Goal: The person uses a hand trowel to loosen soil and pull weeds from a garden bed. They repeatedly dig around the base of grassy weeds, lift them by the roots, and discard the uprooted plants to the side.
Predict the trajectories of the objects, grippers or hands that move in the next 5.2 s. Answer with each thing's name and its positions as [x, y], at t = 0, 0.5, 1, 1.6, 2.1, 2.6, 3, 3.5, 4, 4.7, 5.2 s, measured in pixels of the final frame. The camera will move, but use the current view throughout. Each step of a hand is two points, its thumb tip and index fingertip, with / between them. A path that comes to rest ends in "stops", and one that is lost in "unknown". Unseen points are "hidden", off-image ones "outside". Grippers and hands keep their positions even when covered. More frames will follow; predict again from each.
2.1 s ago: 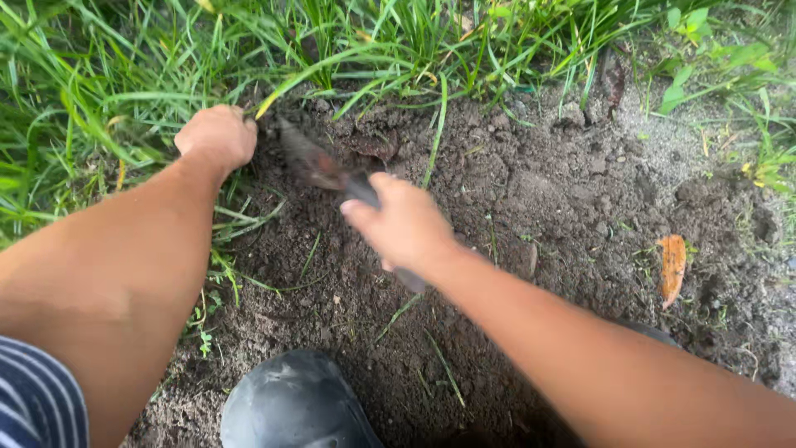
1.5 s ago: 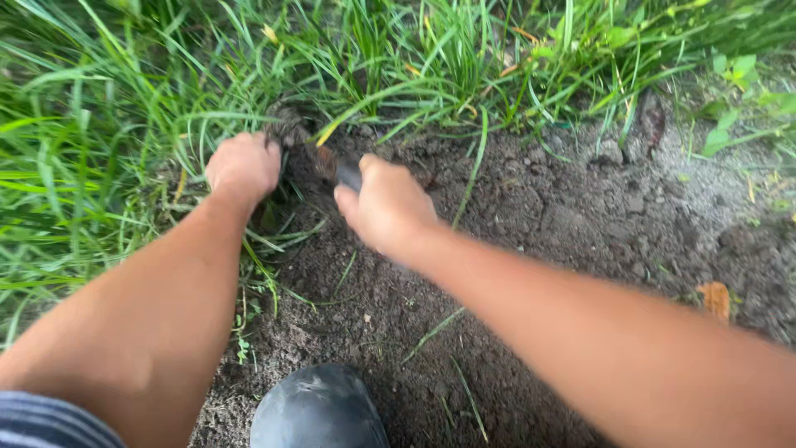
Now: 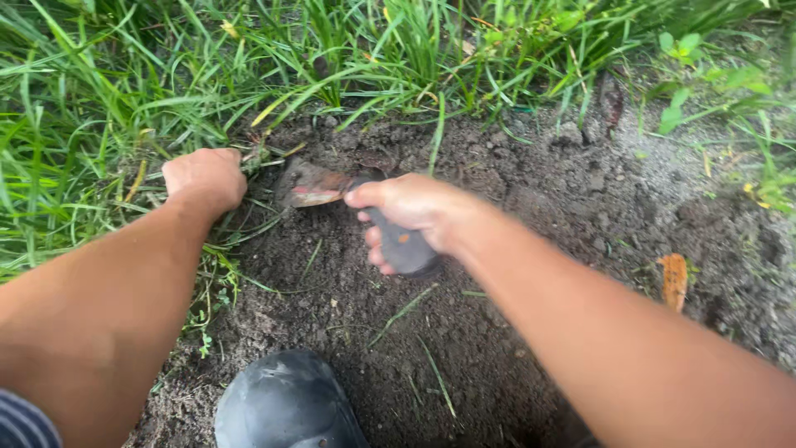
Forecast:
hand trowel with dark handle: [367, 209] [298, 208] [349, 222] [357, 203] [360, 216] [332, 197] [299, 175] [353, 190] [361, 196] [363, 179] [353, 185]
bunch of grassy weeds with roots: [226, 174] [229, 174] [217, 179] [217, 175] [249, 151] [218, 171] [219, 156] [194, 100] [248, 155] [183, 152] [202, 193]
left hand: [231, 176]/[232, 169] [231, 176]/[219, 166] [227, 174]/[215, 171] [221, 166]/[211, 162] [240, 149]/[237, 123] [230, 154]/[216, 148] [235, 133]/[209, 143] [204, 84]/[192, 108] [234, 151]/[244, 152] [149, 133]/[139, 126] [192, 178]/[98, 135]
right hand: [345, 196]/[359, 216] [304, 234]/[327, 217] [313, 194]/[328, 221] [338, 194]/[351, 209] [347, 204]/[356, 224] [297, 167]/[313, 195] [307, 199]/[328, 186] [335, 169]/[352, 190] [343, 176]/[354, 196] [355, 180]/[378, 185] [345, 193]/[365, 196]

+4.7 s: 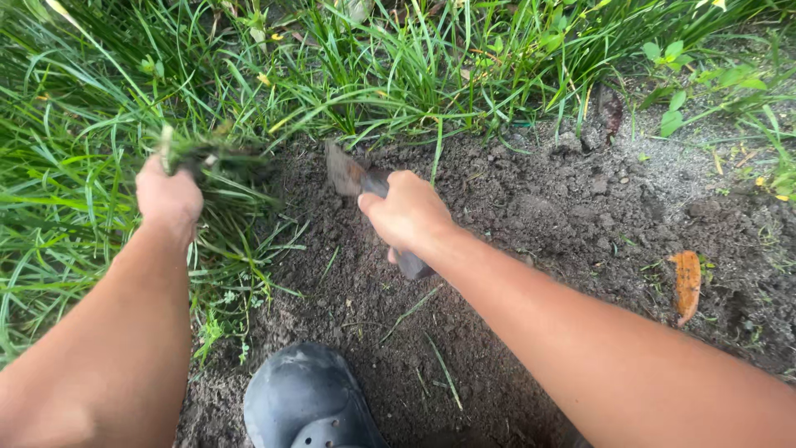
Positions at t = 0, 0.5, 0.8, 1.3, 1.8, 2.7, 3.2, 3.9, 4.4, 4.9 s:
hand trowel with dark handle: [371, 193] [361, 199] [360, 195] [384, 199] [331, 261] [344, 206] [356, 208] [359, 213] [287, 200] [269, 229]
bunch of grassy weeds with roots: [209, 172] [219, 202] [219, 202] [219, 202] [219, 202] [212, 216] [211, 232] [180, 231] [189, 236] [200, 216]
left hand: [188, 160]/[180, 155] [223, 198]/[145, 163] [287, 204]/[270, 180] [272, 221]/[258, 212] [270, 216]/[243, 215] [203, 157]/[212, 162] [280, 241]/[261, 213] [199, 226]/[174, 185] [229, 224]/[111, 223] [223, 203]/[168, 222]
right hand: [362, 194]/[385, 198] [353, 206]/[373, 208] [353, 203]/[367, 215] [366, 193]/[383, 209] [317, 243]/[326, 255] [330, 199]/[343, 213] [340, 199]/[356, 212] [341, 197]/[354, 211] [278, 210]/[303, 210] [256, 243]/[287, 235]

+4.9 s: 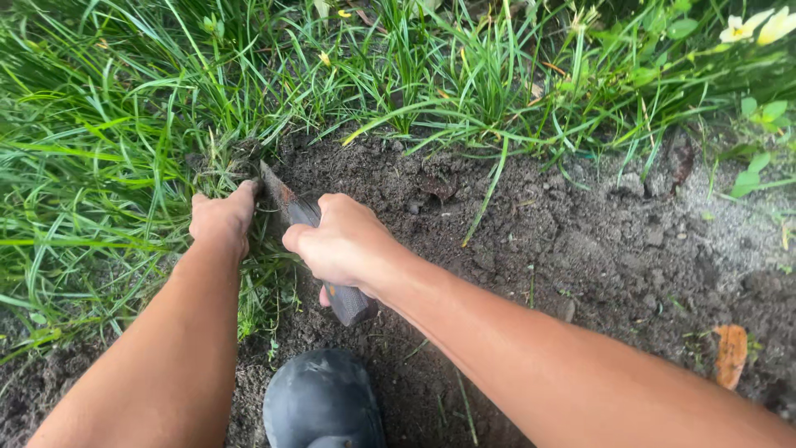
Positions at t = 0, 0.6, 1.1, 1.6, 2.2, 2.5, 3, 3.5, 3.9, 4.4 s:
hand trowel with dark handle: [303, 221] [327, 238] [328, 295] outside outside outside [311, 374] [372, 319] [361, 293] [371, 266]
bunch of grassy weeds with roots: [239, 199] [257, 223] [246, 268] outside outside outside hidden hidden hidden hidden
clump of long grass with muddy roots: hidden hidden hidden hidden hidden hidden [175, 276] [175, 276] [175, 276] [239, 215]
left hand: [257, 185]/[202, 196] [253, 197]/[213, 199] [242, 230]/[196, 234] [9, 386]/outside outside outside [160, 336]/[138, 328] [236, 303]/[236, 297] [241, 300]/[224, 280] [250, 221]/[238, 237]
right hand: [291, 235]/[320, 229] [308, 253]/[330, 255] [318, 321]/[337, 287] outside outside outside [287, 370]/[297, 358] [352, 306]/[356, 302] [344, 268]/[347, 274] [356, 245]/[363, 268]

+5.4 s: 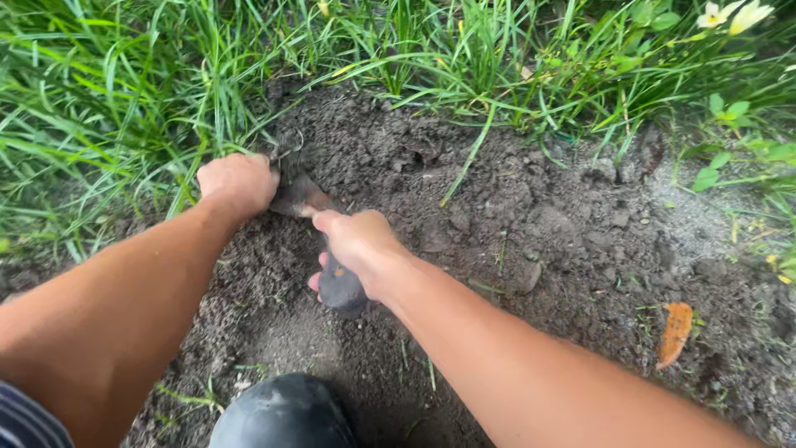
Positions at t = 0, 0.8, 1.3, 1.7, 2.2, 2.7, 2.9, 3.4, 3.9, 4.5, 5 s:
hand trowel with dark handle: [326, 236] [370, 210] [336, 232] [372, 225] [371, 224] [367, 226] [366, 225] [342, 234] [271, 251] [299, 272] [265, 264]
clump of long grass with muddy roots: [243, 156] [247, 135] [223, 165] [229, 160] [248, 154] [244, 94] [256, 161] [227, 177] [205, 186] [210, 186] [205, 191]
left hand: [269, 174]/[258, 175] [245, 167]/[249, 154] [246, 165]/[223, 167] [247, 160]/[222, 168] [262, 150]/[245, 165] [232, 94]/[236, 97] [232, 162]/[230, 174] [218, 206]/[204, 191] [209, 207]/[196, 203] [218, 214]/[195, 206] [219, 207]/[192, 200]
right hand: [317, 218]/[315, 224] [360, 201]/[368, 226] [322, 198]/[329, 221] [367, 203]/[360, 230] [366, 201]/[361, 228] [362, 202]/[361, 226] [352, 200]/[355, 226] [323, 219]/[336, 239] [259, 240]/[269, 267] [269, 252]/[286, 262] [261, 279]/[283, 293]

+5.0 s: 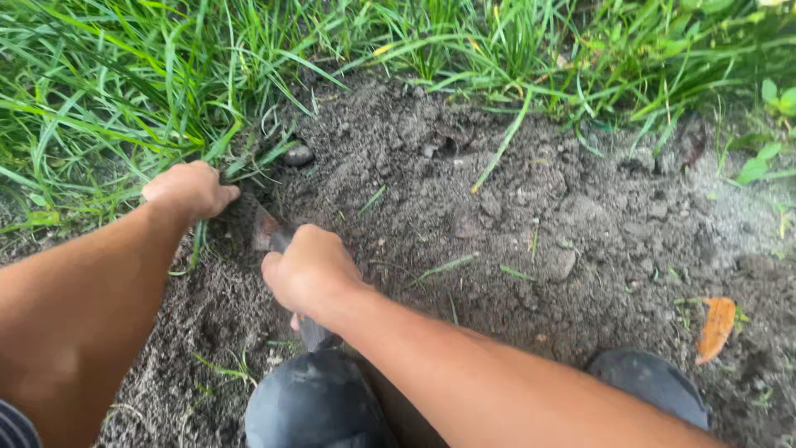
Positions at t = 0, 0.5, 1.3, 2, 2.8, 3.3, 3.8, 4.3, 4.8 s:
hand trowel with dark handle: [284, 249] [316, 256] [317, 228] [408, 222] [395, 230] [366, 198] [367, 209] [310, 202] [316, 216]
clump of long grass with muddy roots: [224, 174] [229, 173] [231, 178] [284, 122] [236, 121] [237, 43] [251, 141] [258, 131] [259, 135]
left hand: [238, 191]/[212, 183] [242, 190]/[217, 186] [236, 189]/[213, 197] [281, 104]/[273, 127] [224, 138]/[213, 137] [235, 79]/[213, 77] [235, 151]/[232, 152] [257, 156]/[228, 155] [258, 152]/[229, 155]
right hand: [279, 264]/[301, 278] [307, 231]/[309, 242] [310, 243]/[332, 223] [400, 195]/[395, 200] [386, 204]/[375, 208] [355, 185]/[354, 195] [346, 189]/[356, 213] [302, 199]/[324, 216] [299, 186]/[303, 198]

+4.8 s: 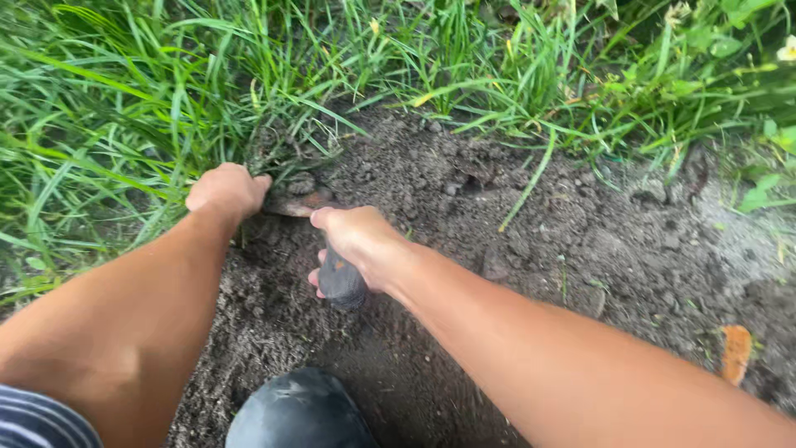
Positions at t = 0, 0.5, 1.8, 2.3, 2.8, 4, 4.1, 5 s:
hand trowel with dark handle: [326, 243] [347, 225] [324, 247] [262, 238] [338, 246] [345, 248] [350, 250] [361, 245]
clump of long grass with muddy roots: [264, 162] [197, 111] [217, 175] [207, 180] [214, 183] [171, 195] [138, 161] [174, 172]
left hand: [263, 179]/[233, 182] [198, 125]/[172, 125] [212, 187]/[188, 188] [203, 197]/[181, 195] [207, 194]/[177, 202] [160, 195]/[162, 209] [118, 165]/[117, 180] [211, 173]/[206, 173]
right hand: [311, 214]/[313, 225] [333, 212]/[336, 226] [305, 232]/[317, 248] [252, 239]/[276, 261] [315, 228]/[327, 244] [328, 230]/[337, 242] [330, 230]/[338, 245] [342, 226]/[352, 242]

